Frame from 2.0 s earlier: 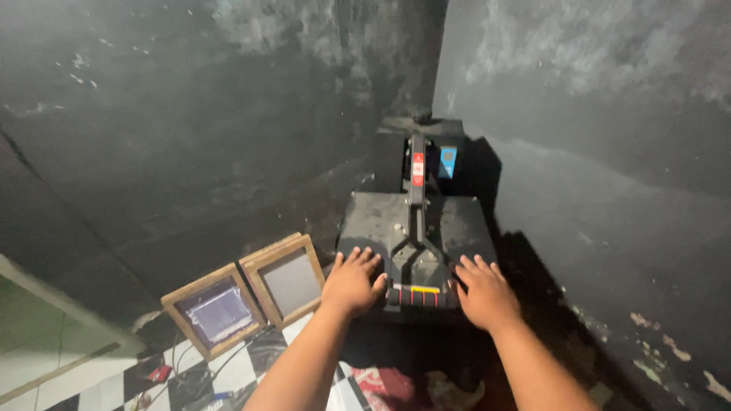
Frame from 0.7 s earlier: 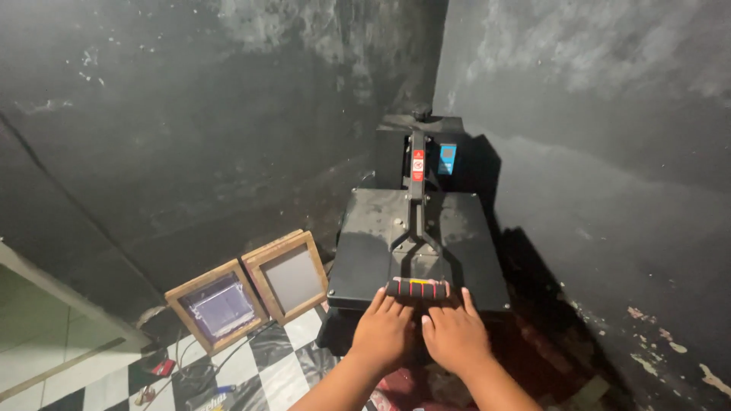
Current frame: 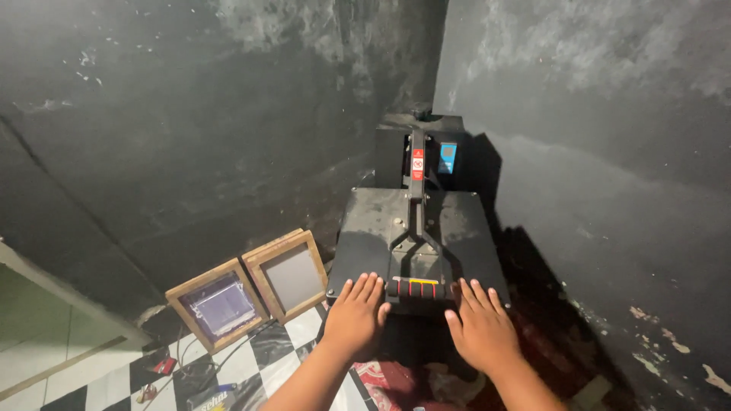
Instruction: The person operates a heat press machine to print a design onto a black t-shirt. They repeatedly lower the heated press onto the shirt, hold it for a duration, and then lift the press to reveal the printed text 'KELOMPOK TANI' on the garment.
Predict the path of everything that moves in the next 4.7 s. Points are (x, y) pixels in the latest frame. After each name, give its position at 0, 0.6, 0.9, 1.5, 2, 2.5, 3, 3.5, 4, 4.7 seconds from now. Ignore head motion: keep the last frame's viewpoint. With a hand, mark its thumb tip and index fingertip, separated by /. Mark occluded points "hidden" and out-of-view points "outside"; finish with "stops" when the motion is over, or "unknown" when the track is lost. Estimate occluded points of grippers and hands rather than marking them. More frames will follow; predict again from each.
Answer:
left hand: (387, 305)/(380, 280) (357, 261)/(350, 243) (352, 267)/(338, 250) (354, 304)/(346, 279) (364, 323)/(350, 291) (389, 330)/(377, 298) (369, 321)/(366, 287) (361, 304)/(348, 282) (367, 281)/(358, 276) (381, 276)/(370, 252)
right hand: (448, 315)/(459, 286) (458, 276)/(463, 254) (465, 279)/(482, 259) (469, 313)/(489, 287) (460, 339)/(482, 300) (443, 346)/(460, 313) (452, 340)/(456, 309) unknown

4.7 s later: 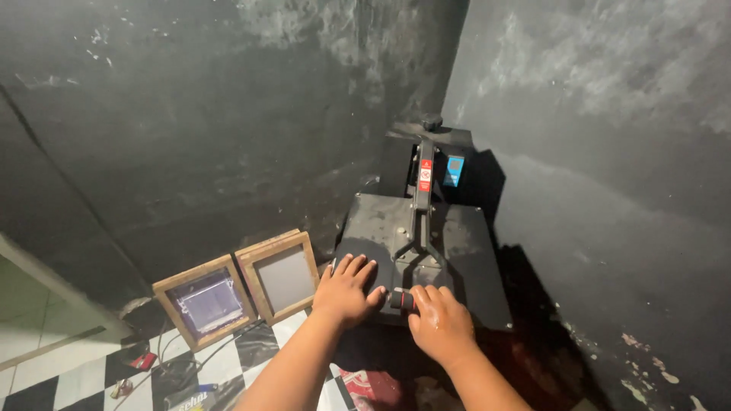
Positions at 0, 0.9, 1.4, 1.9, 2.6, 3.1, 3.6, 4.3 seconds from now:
black heat press lid with handle: (419, 252) (418, 249) (420, 254) (421, 248) (422, 253) (430, 229) (442, 192) (446, 186)
left hand: (384, 287)/(373, 261) (374, 281)/(365, 261) (376, 277)/(367, 259) (376, 274)/(367, 257) (336, 284)/(348, 281) (341, 235)/(349, 235) (350, 170)/(351, 177) (385, 315)/(379, 291)
right hand: (418, 317)/(417, 301) (428, 286)/(425, 264) (590, 398)/(589, 374) outside/(565, 399) (516, 311)/(507, 297) (537, 266)/(525, 257) (553, 195)/(533, 194) (434, 326)/(429, 303)

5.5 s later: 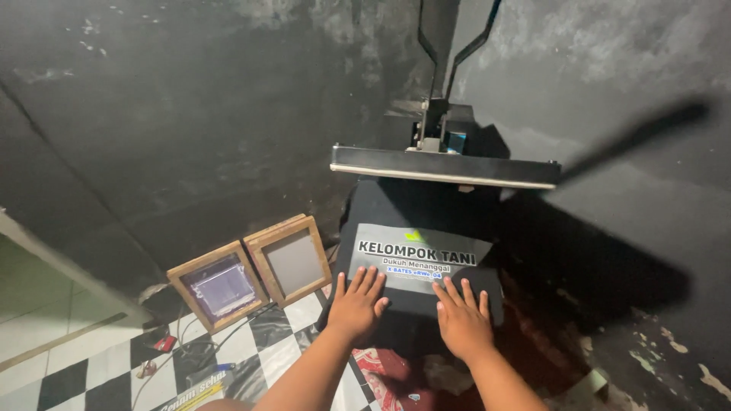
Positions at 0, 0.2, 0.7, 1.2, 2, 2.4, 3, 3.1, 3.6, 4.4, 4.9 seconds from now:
left hand: (387, 298)/(384, 273) (388, 296)/(385, 272) (388, 295)/(384, 271) (387, 296)/(383, 271) (385, 297)/(380, 272) (385, 297)/(380, 272) (402, 312)/(400, 282) (408, 321)/(407, 291) (371, 319)/(367, 290) (348, 142)/(338, 147) (332, 170)/(339, 179)
right hand: (440, 305)/(435, 284) (442, 306)/(437, 283) (443, 304)/(438, 282) (442, 305)/(438, 282) (439, 307)/(435, 285) (440, 307)/(434, 285) (417, 321)/(417, 293) (413, 328)/(411, 298) (457, 318)/(460, 290) (551, 152)/(553, 173) (551, 174)/(558, 206)

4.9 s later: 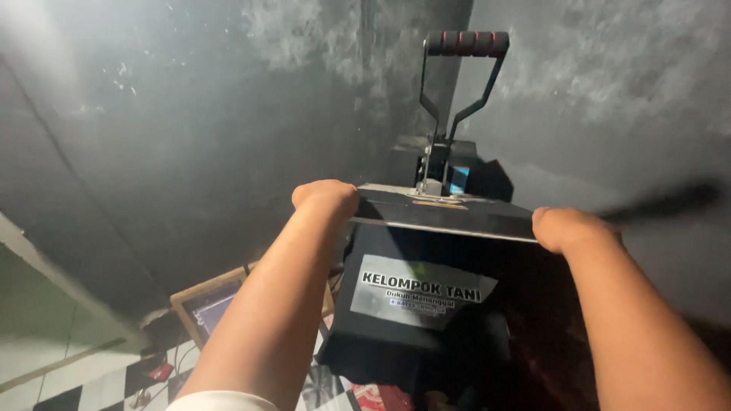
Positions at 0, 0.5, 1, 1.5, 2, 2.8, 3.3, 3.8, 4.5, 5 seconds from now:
black heat press lid with handle: (443, 211) (434, 255) (428, 269) stops
left hand: (341, 207)/(346, 215) (339, 258)/(329, 274) (337, 298)/(328, 317) (336, 302)/(327, 322) (391, 294)/(376, 267) (394, 296)/(378, 263) (395, 298)/(383, 274) (396, 297)/(382, 264) (396, 298)/(383, 263) (396, 299)/(385, 276)
right hand: (551, 215)/(559, 246) (529, 288)/(544, 311) (514, 329)/(525, 348) (512, 334)/(521, 353) (460, 312)/(463, 283) (457, 314)/(464, 281) (460, 318)/(460, 290) (455, 314)/(464, 279) (455, 315)/(466, 279) (463, 321)/(463, 298)

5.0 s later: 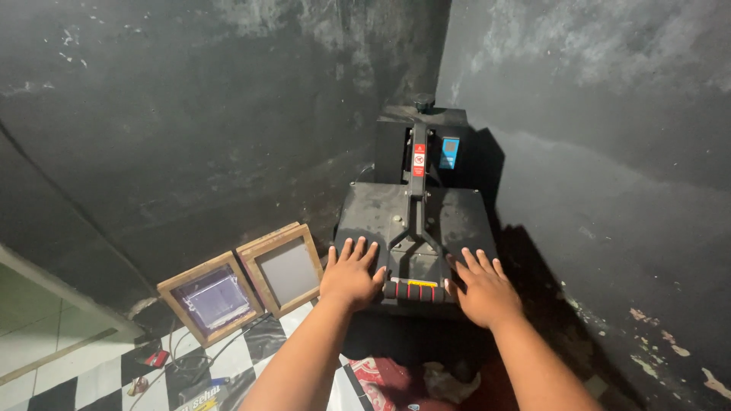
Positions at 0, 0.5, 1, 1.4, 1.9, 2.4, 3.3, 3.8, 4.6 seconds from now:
right hand: (455, 287)/(455, 264) (445, 281)/(455, 245) (450, 286)/(453, 263) (445, 281)/(454, 245) (451, 285)/(453, 263) (447, 282)/(454, 246) (447, 284)/(451, 250) stops

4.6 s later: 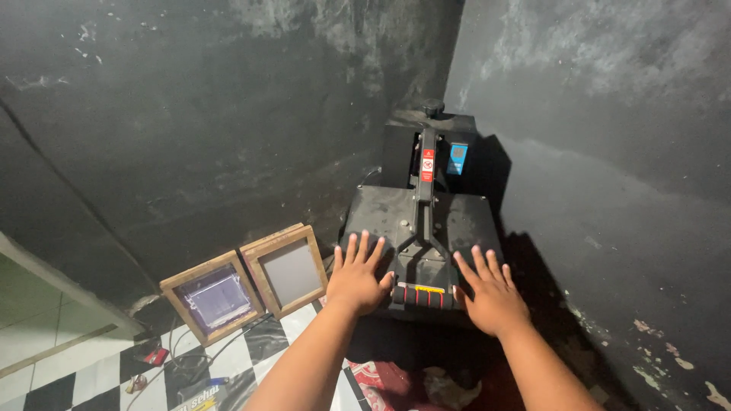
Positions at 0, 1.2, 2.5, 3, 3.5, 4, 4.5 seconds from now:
left hand: (393, 273)/(382, 243) (393, 273)/(382, 239) (406, 328)/(403, 305) (420, 337)/(417, 314) (391, 298)/(389, 272) (356, 252)/(343, 237) (330, 272)/(331, 285)
right hand: (457, 290)/(460, 259) (454, 288)/(461, 252) (419, 327)/(428, 330) (426, 338)/(426, 321) (447, 313)/(444, 277) (479, 266)/(493, 251) (507, 293)/(509, 289)

